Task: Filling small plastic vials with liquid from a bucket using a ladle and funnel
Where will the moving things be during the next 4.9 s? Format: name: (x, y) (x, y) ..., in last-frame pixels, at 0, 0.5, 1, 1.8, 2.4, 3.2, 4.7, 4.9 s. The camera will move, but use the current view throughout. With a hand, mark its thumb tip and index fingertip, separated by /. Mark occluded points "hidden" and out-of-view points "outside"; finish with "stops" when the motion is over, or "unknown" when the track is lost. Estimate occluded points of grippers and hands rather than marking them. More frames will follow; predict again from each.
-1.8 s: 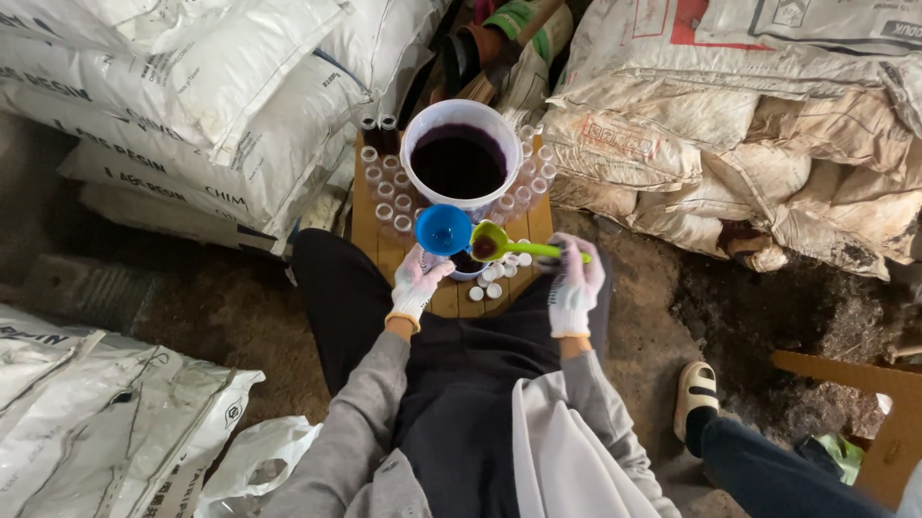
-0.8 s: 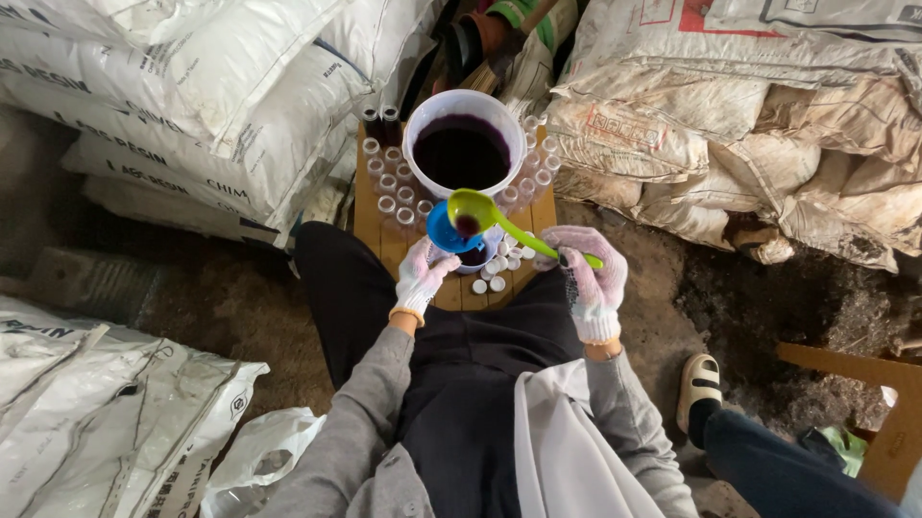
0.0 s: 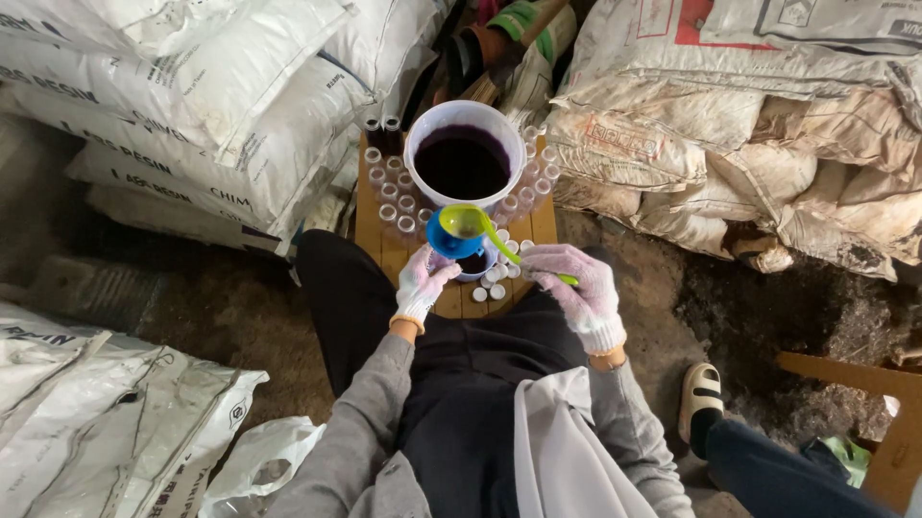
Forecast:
green plastic ladle: (493, 237) (476, 236) (541, 226) (501, 256) (497, 256) (523, 246) (488, 231) (489, 236)
right hand: (537, 275)/(524, 268) (521, 303)/(502, 287) (590, 250)/(590, 246) (529, 238)/(531, 239) (521, 241)/(523, 241) (568, 230)/(569, 231) (515, 270)/(510, 261) (509, 274)/(504, 268)

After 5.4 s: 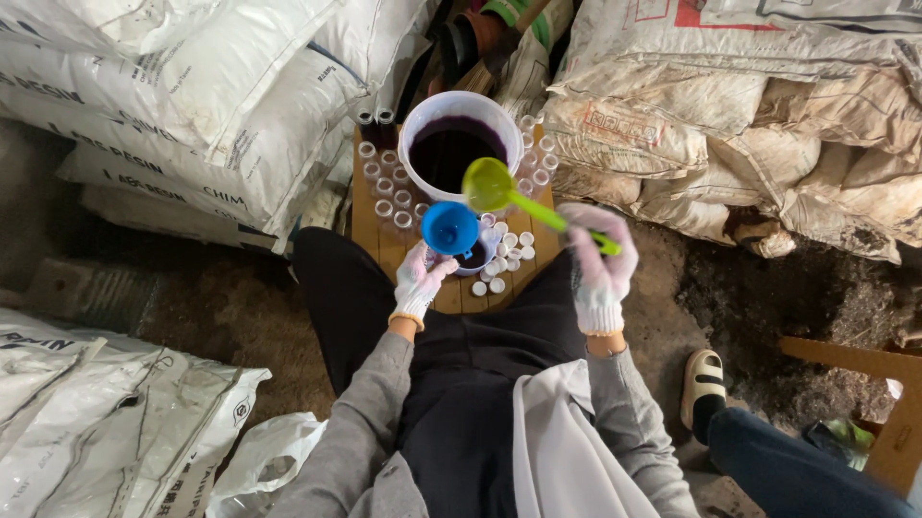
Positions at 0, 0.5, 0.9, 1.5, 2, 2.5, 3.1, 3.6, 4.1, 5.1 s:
green plastic ladle: (524, 204) (516, 241) (494, 255) (476, 259) (478, 252) (495, 251) (535, 226) (505, 215) (482, 233) (478, 232)
right hand: (575, 223)/(573, 214) (548, 226)/(558, 221) (519, 243)/(523, 238) (469, 288)/(463, 277) (479, 285)/(473, 278) (501, 243)/(502, 235) (588, 217)/(586, 215) (547, 217)/(546, 211) (502, 259)/(497, 245) (500, 273)/(493, 265)

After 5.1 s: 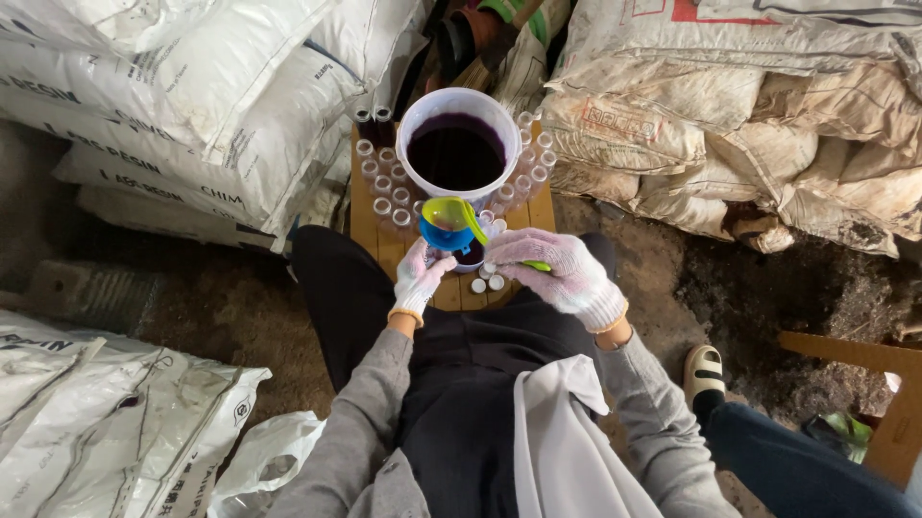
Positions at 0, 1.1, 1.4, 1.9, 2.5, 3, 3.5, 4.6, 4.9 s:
green plastic ladle: (474, 227) (494, 248) (491, 253) (490, 254) (488, 248) (488, 247) (494, 250) (499, 209) (488, 220)
right hand: (497, 268)/(489, 260) (506, 245)/(514, 234) (503, 247)/(513, 239) (505, 245)/(513, 238) (504, 233)/(509, 231) (506, 237)/(512, 231) (500, 241)/(508, 233) (545, 231)/(556, 195) (525, 252)/(528, 214)

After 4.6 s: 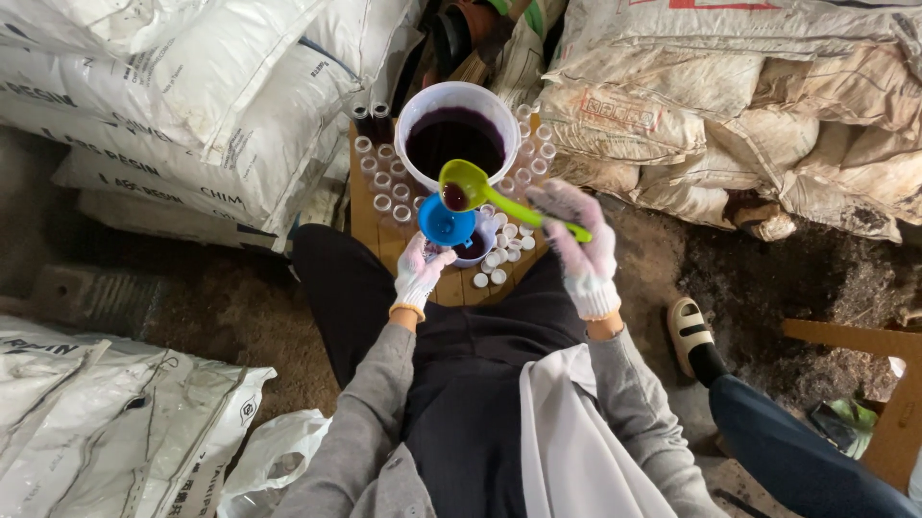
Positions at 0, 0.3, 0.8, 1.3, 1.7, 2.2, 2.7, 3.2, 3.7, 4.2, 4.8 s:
green plastic ladle: (498, 200) (488, 212) (476, 220) (522, 190) (515, 218) (490, 245) (488, 244) (487, 239) (484, 255) (485, 255) (524, 221)
blue plastic funnel: (445, 222) (444, 225) (445, 229) (447, 220) (435, 218) (375, 231) (389, 227) (388, 227) (401, 217) stops
translucent plastic measuring cup: (474, 246) (474, 246) (474, 246) (474, 246) (474, 246) (474, 246) (474, 246) (474, 246) (474, 246) (474, 242) (490, 213)
left hand: (453, 253)/(440, 241) (452, 253)/(440, 240) (452, 254)/(440, 242) (452, 253)/(439, 245) (447, 253)/(431, 249) (411, 257)/(393, 250) (407, 255)/(387, 247) (387, 266)/(376, 254) (459, 269)/(460, 223) (442, 260)/(439, 219) (453, 229)/(458, 202)
right hand: (545, 222)/(555, 185) (526, 243)/(527, 205) (512, 251)/(506, 222) (583, 223)/(589, 198) (559, 224)/(565, 210) (519, 238)/(522, 224) (513, 241)/(517, 227) (490, 260)/(485, 245) (490, 271)/(487, 261) (500, 275)/(498, 266) (563, 244)/(557, 234)

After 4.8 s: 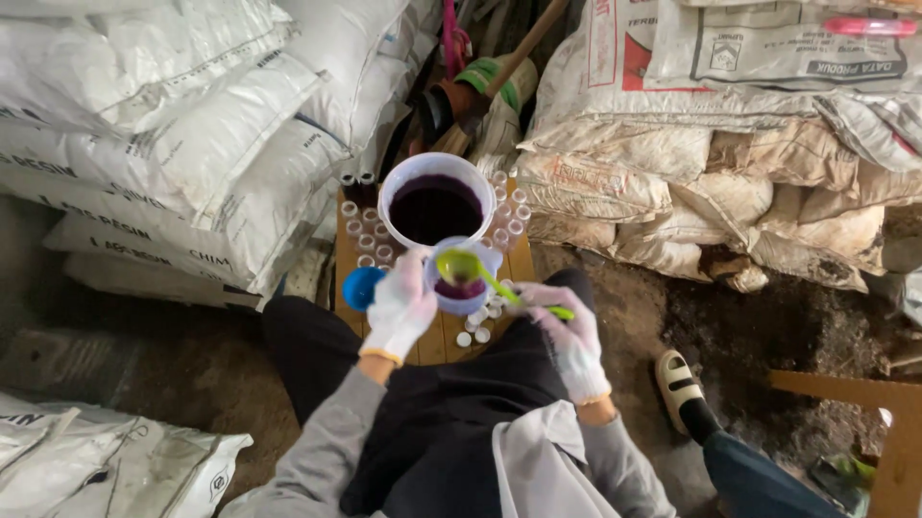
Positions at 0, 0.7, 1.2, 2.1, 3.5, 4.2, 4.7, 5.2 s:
green plastic ladle: (490, 282) (507, 160) (478, 179) (484, 203) (481, 208) (481, 208) (475, 211) (476, 196)
translucent plastic measuring cup: (460, 275) (412, 199) (418, 204) stops
left hand: (426, 290)/(431, 264) (397, 196)/(378, 190) (396, 203)/(389, 205) (403, 204)/(405, 201) (404, 208)/(402, 215) (402, 210)/(404, 212) (402, 200)/(408, 207) (402, 184)/(397, 193)
right hand: (524, 304)/(520, 294) (558, 148)/(561, 155) (501, 164)/(499, 167) (516, 188)/(513, 199) (490, 256)/(493, 248) (510, 253)/(515, 253) (468, 208)/(471, 188) (478, 194)/(489, 183)

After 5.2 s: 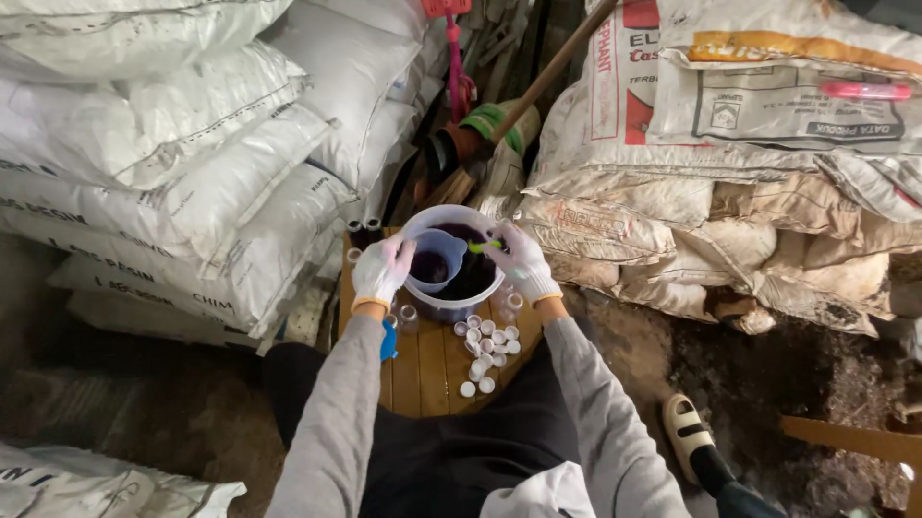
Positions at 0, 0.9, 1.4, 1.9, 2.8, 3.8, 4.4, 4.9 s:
green plastic ladle: (483, 248) (491, 243) (490, 248) (491, 264) (482, 255) (489, 245) (482, 241) (485, 264)
left hand: (409, 241)/(404, 248) (410, 287)/(403, 254) (405, 280)/(400, 260) stops
right hand: (485, 247)/(496, 237) (526, 238)/(532, 244) (510, 259)/(519, 265) (518, 269)/(526, 282) (485, 274)/(497, 278) (528, 259)/(537, 275) (497, 264)/(509, 272) (491, 274)/(502, 281)

